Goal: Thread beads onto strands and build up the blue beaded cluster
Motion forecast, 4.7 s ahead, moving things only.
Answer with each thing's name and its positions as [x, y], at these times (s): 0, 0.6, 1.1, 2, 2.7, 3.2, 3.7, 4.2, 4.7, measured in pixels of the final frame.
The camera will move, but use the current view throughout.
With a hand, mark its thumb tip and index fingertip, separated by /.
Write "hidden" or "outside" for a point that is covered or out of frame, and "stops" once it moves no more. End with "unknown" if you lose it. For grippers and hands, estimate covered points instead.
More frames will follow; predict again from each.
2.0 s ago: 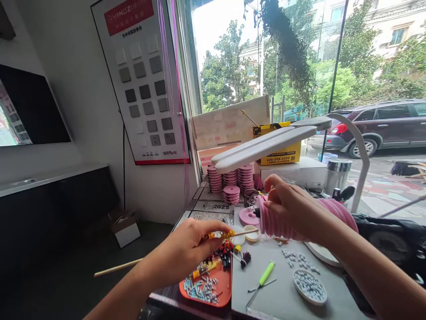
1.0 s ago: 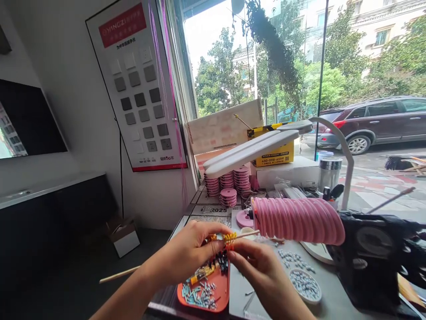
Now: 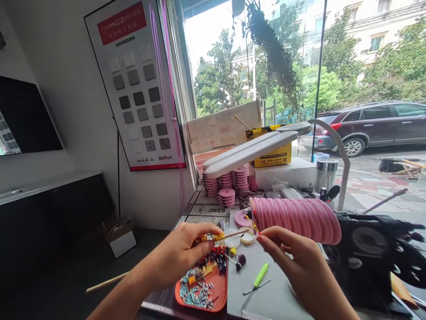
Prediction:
long thin wooden stick: [169, 256] [173, 255] [173, 256] [170, 257] [173, 255] [173, 256] [172, 255] [180, 254] [175, 255]
left hand: [217, 244]/[226, 245] [218, 243]/[230, 243] [221, 241]/[231, 243] [219, 243]/[227, 244] [225, 242]/[232, 245] [223, 242]/[228, 244] [224, 240]/[229, 242] [230, 242]/[234, 245] [226, 240]/[229, 245]
right hand: [257, 239]/[258, 251] [258, 241]/[259, 254] [247, 253]/[249, 269] [262, 238]/[263, 252] [251, 237]/[252, 242] [273, 220]/[276, 236] [274, 218]/[284, 228] [234, 246]/[230, 256] [283, 203]/[289, 216]

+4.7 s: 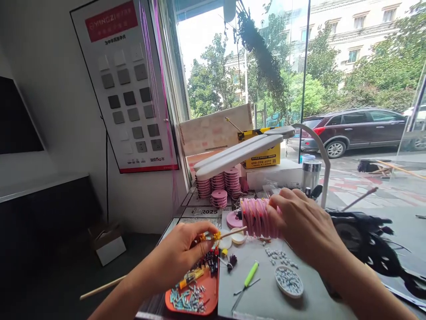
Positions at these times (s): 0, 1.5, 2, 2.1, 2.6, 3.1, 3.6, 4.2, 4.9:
long thin wooden stick: [164, 260] [175, 261] [173, 262] [173, 262] [169, 265] [163, 266] [164, 264] [174, 264] [172, 264]
left hand: [215, 242]/[219, 247] [226, 248]/[234, 249] [226, 247]/[233, 244] [226, 248]/[234, 239] [224, 249]/[234, 242] [217, 246]/[230, 242] [217, 245]/[230, 239] [228, 249]/[239, 241] [226, 244]/[234, 239]
right hand: [271, 204]/[276, 217] [241, 245]/[240, 256] [238, 247]/[233, 245] [236, 247]/[234, 246] [247, 244]/[243, 245] [274, 221]/[270, 214] [282, 205]/[277, 200] [247, 252]/[237, 251] [294, 213]/[297, 221]

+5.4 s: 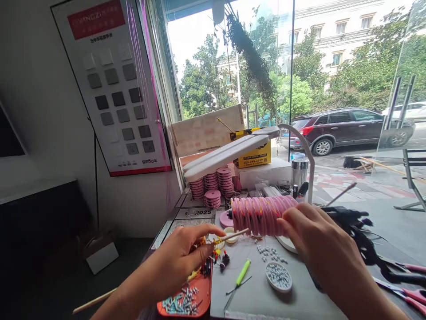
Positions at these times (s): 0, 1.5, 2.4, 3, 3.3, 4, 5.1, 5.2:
long thin wooden stick: [162, 268] [163, 267] [163, 269] [174, 266] [169, 268] [176, 267] [171, 268] [170, 269]
left hand: [217, 244]/[223, 240] [218, 241]/[220, 243] [217, 242]/[220, 241] [224, 247]/[224, 254] [224, 243]/[220, 245] [227, 247]/[226, 250] [225, 243]/[224, 244] [226, 243]/[224, 245]
right hand: [282, 218]/[290, 231] [283, 187]/[282, 192] [280, 230]/[290, 238] [257, 248]/[258, 258] [289, 213]/[298, 224] [235, 260]/[229, 259] [294, 208]/[300, 217] [292, 219]/[301, 230]

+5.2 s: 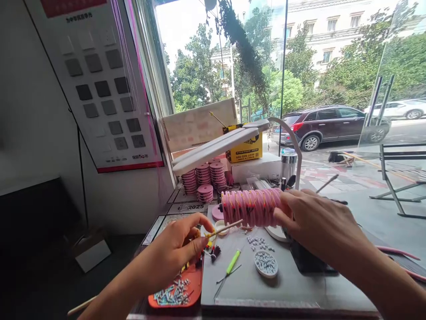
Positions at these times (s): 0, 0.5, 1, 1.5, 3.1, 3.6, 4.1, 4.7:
long thin wooden stick: [156, 265] [168, 264] [164, 266] [161, 264] hidden outside outside outside
small yellow foam piece: [210, 245] hidden hidden hidden hidden [197, 243] [183, 267] [155, 295]
left hand: [213, 236]/[212, 238] [221, 244]/[222, 249] [217, 242]/[211, 250] [213, 238]/[205, 248] unknown
right hand: [278, 211]/[286, 220] [215, 255]/[211, 256] [245, 235]/[243, 246] [290, 197]/[295, 208] unknown

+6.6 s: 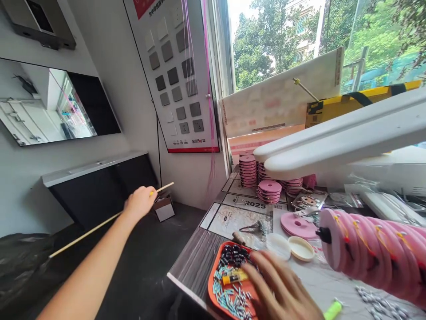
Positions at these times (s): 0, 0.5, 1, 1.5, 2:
long thin wooden stick: [116, 216] [131, 230] [141, 236] [190, 248] [219, 212]
small yellow foam piece: [151, 194] [164, 210] [174, 217] [214, 250] hidden
left hand: [158, 192]/[155, 195] [168, 208]/[169, 214] [177, 215]/[179, 222] [216, 251]/[219, 253] [240, 200]/[236, 194]

